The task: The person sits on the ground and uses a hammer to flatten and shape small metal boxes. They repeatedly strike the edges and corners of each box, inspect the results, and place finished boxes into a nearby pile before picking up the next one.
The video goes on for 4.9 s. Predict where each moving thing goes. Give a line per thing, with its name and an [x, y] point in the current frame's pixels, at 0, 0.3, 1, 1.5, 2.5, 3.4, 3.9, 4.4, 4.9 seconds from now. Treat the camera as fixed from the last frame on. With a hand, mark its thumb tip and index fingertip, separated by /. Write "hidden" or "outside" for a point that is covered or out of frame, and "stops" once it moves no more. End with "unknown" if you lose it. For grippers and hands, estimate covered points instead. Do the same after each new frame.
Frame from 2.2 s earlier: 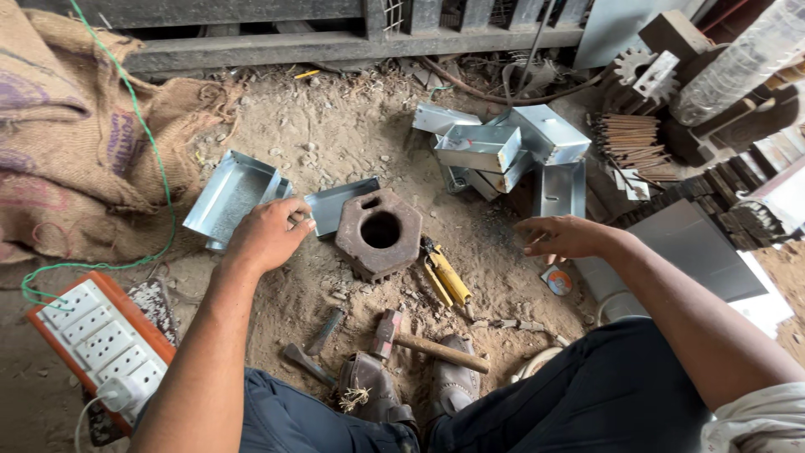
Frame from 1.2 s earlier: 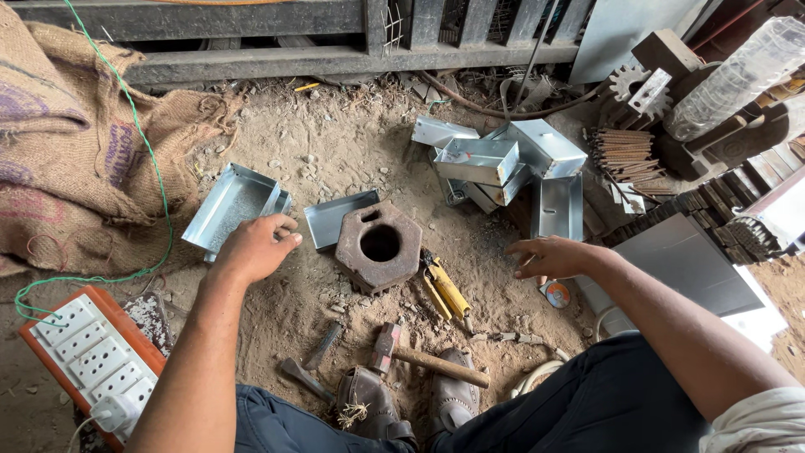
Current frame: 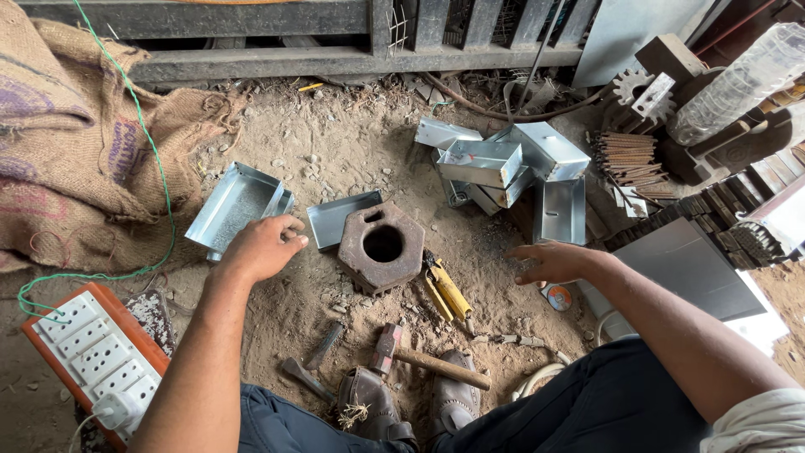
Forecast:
small galvanized metal box: [340, 218] [340, 218] [340, 218] [340, 218] [345, 212] [359, 198] [351, 202] [392, 272] [388, 246]
left hand: [304, 241]/[301, 229] [305, 242]/[301, 230] [306, 255]/[301, 241] [322, 251]/[324, 238] [311, 249]/[324, 248] [338, 206]/[337, 206] [333, 185]/[333, 185] [403, 224]/[395, 224] [379, 280]/[386, 213]
right hand: [515, 281]/[504, 253] [515, 277]/[506, 248] [515, 276]/[505, 248] [509, 277]/[497, 249] [509, 276]/[497, 249] [513, 274]/[505, 248] [505, 277]/[495, 232] [384, 293]/[399, 235] [385, 283]/[404, 236]

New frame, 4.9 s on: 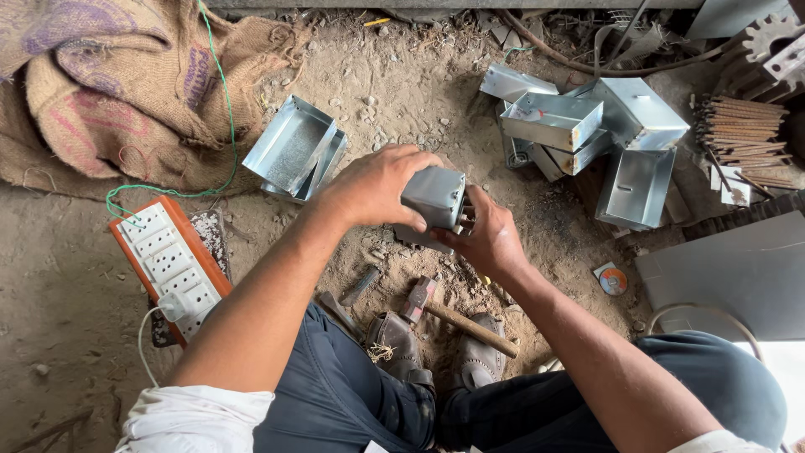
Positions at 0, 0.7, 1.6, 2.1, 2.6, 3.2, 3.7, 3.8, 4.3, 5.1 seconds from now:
small galvanized metal box: [434, 199] [458, 211] [431, 188] [436, 197] [436, 193] stops
wooden-handled hammer: [455, 320] [446, 325] [503, 302] [529, 220] [514, 212] [520, 206] [531, 196] [546, 184] [540, 183] [538, 188]
left hand: [421, 233]/[439, 164] [435, 226]/[440, 176] [427, 203]/[438, 139] [445, 179]/[449, 148] stops
right hand: [427, 237]/[455, 191] [466, 362]/[458, 321] [522, 338]/[528, 334] [511, 239]/[510, 230] [508, 224]/[506, 216] [512, 226]/[514, 236] [520, 206]/[516, 229] [530, 198]/[527, 221] [522, 195]/[520, 212] [525, 207]/[523, 219]

